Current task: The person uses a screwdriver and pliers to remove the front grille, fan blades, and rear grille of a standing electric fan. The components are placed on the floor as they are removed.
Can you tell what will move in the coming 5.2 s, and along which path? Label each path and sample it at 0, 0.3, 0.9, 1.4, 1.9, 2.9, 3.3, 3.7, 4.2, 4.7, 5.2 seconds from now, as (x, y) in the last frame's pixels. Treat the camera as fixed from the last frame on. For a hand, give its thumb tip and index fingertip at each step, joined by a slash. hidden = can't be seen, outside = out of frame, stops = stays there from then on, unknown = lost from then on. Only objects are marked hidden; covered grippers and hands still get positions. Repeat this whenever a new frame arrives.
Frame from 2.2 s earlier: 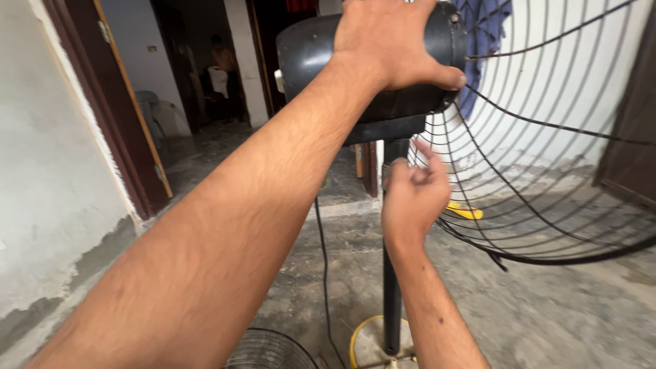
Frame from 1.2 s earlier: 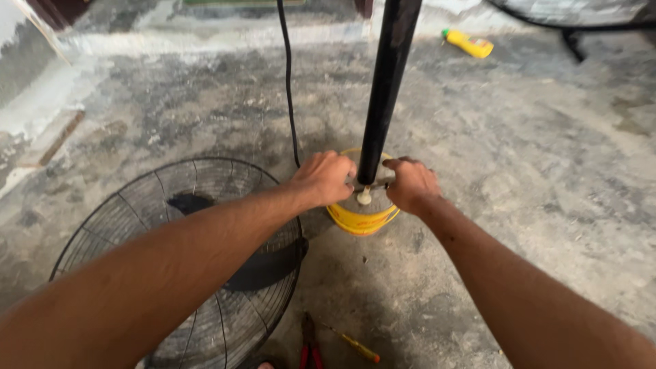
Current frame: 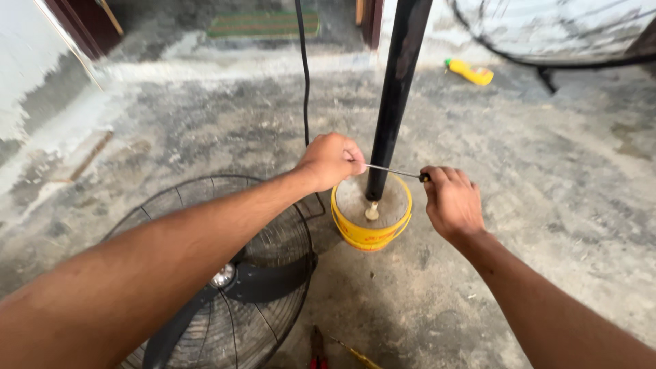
black and yellow screwdriver: (412, 175) (414, 158) (461, 27) outside (463, 1) outside outside outside outside outside outside
left hand: (362, 167)/(361, 164) (408, 89)/(402, 100) outside outside outside outside outside outside outside outside outside
right hand: (428, 185)/(424, 173) (420, 176)/(421, 164) (446, 67)/(452, 56) (453, 38)/(489, 15) (439, 51)/(470, 38) (436, 29)/(466, 20) (444, 13)/(475, 1) (445, 12)/outside (448, 19)/(483, 3) (474, 16)/(463, 17) (484, 51)/(485, 59)

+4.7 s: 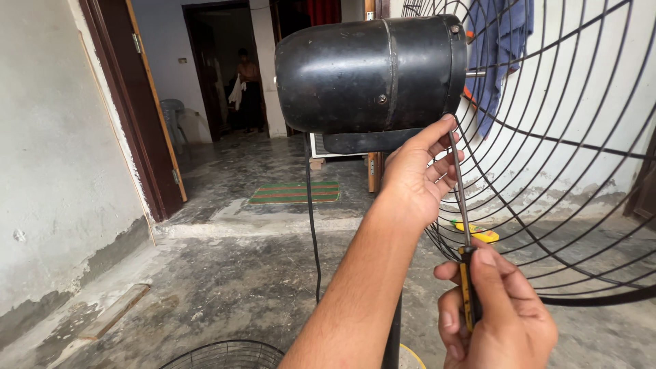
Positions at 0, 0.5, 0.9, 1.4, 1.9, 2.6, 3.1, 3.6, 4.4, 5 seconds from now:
black and yellow screwdriver: (466, 231) (483, 230) (490, 229) (491, 224) (486, 226) (495, 226) (496, 227) (507, 227) stops
right hand: (480, 257)/(471, 249) (499, 280)/(503, 278) (535, 269)/(504, 265) (537, 275)/(507, 274) (518, 277)/(500, 275) (496, 274)/(538, 275) (493, 277)/(526, 275) (527, 272)/(538, 269) (518, 275)/(520, 277) (536, 286)/(553, 295)

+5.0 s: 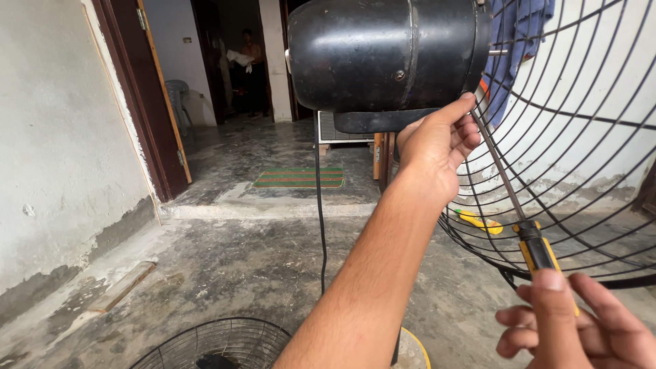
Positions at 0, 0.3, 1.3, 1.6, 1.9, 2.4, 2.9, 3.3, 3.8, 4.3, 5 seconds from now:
black and yellow screwdriver: (519, 210) (518, 209) (505, 214) (511, 216) (515, 214) (526, 217) (543, 230) (472, 240) (489, 249) (515, 244) (499, 237)
left hand: (472, 97)/(467, 108) (471, 95)/(467, 107) (468, 93)/(458, 108) (471, 94)/(462, 109) (471, 95)/(465, 110) (492, 80)/outside (478, 111)/outside (467, 119)/(494, 0) (458, 135)/(483, 27) (468, 132)/(487, 24) (459, 128)/(487, 20)
right hand: (547, 271)/(562, 281) (533, 277)/(543, 283) (544, 261)/(520, 274) (551, 263)/(526, 277) (519, 251)/(543, 235) (549, 249)/(558, 228) (564, 273)/(565, 243) (467, 255)/(464, 230) (482, 258)/(475, 238) (507, 261)/(504, 234) (495, 248)/(490, 222)

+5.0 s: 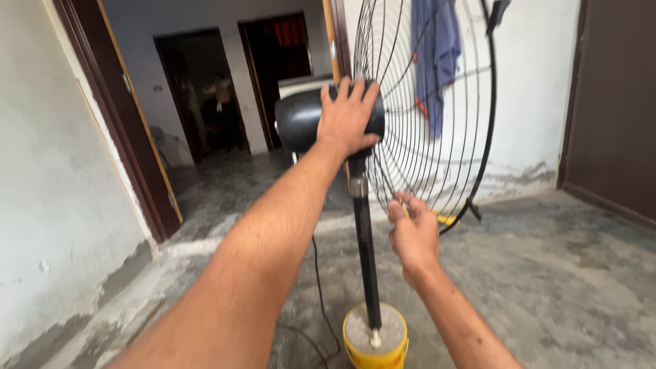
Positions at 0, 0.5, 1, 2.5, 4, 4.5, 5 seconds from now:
left hand: (374, 143)/(374, 84) (366, 148)/(371, 89) (367, 149)/(371, 88) (368, 152)/(364, 95) (373, 149)/(371, 92) stops
right hand: (394, 205)/(394, 194) (393, 210)/(394, 202) (393, 210)/(397, 205) (391, 210)/(390, 206) (415, 204)/(412, 208) (413, 205)/(411, 207) (413, 208)/(406, 217)

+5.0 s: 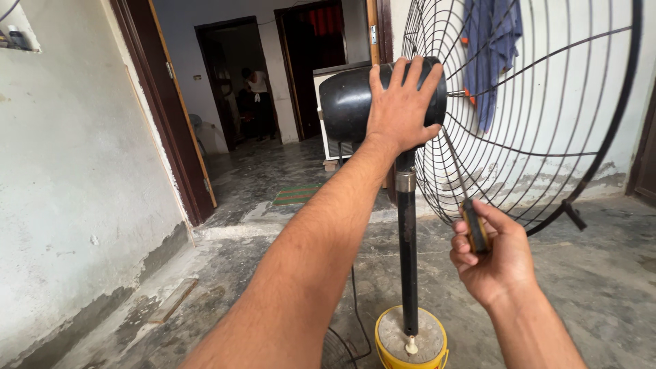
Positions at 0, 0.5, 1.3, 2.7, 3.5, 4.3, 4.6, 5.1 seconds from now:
black and yellow screwdriver: (465, 197) (441, 225) (451, 220) (527, 182) (449, 200) (443, 195) (448, 193) (442, 183)
left hand: (435, 130)/(437, 64) (426, 125)/(423, 133) (448, 122)/(434, 126) (538, 104)/(481, 76) (427, 126)/(432, 127) (427, 121)/(423, 122) (426, 111)/(433, 66) (422, 123)/(431, 51)
right hand: (478, 204)/(468, 214) (453, 225)/(446, 223) (465, 219)/(450, 210) (508, 186)/(554, 157) (442, 213)/(443, 207) (439, 202)/(453, 194) (440, 204)/(457, 196) (439, 197)/(449, 183)

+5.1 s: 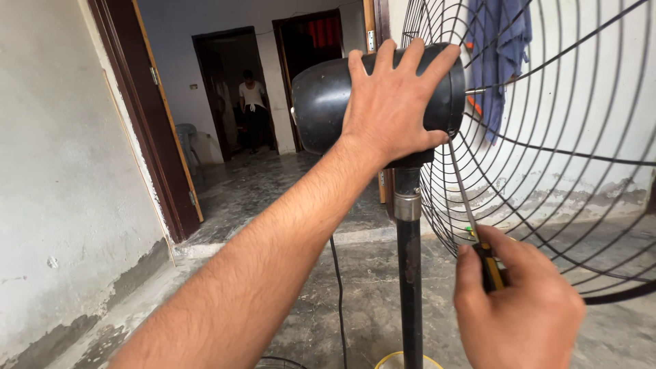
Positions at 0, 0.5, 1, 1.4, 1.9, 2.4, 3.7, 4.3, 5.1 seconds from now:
black and yellow screwdriver: (473, 225) (479, 241) (472, 243) (473, 244) (479, 248) (481, 251) (479, 240) (484, 277) outside
left hand: (438, 140)/(453, 45) (442, 146)/(446, 50) (442, 160)/(440, 65) (444, 165)/(443, 69) (450, 168)/(444, 72) (448, 172)/(446, 76) (448, 162)/(452, 67) (454, 157)/(458, 58) (622, 115)/(541, 73)
right hand: (468, 246)/(483, 226) (476, 255)/(483, 232) (470, 267)/(474, 237) (478, 275)/(477, 239) (483, 270)/(485, 243) (488, 281)/(487, 246) (483, 256)/(475, 241) (499, 264)/(473, 259) outside

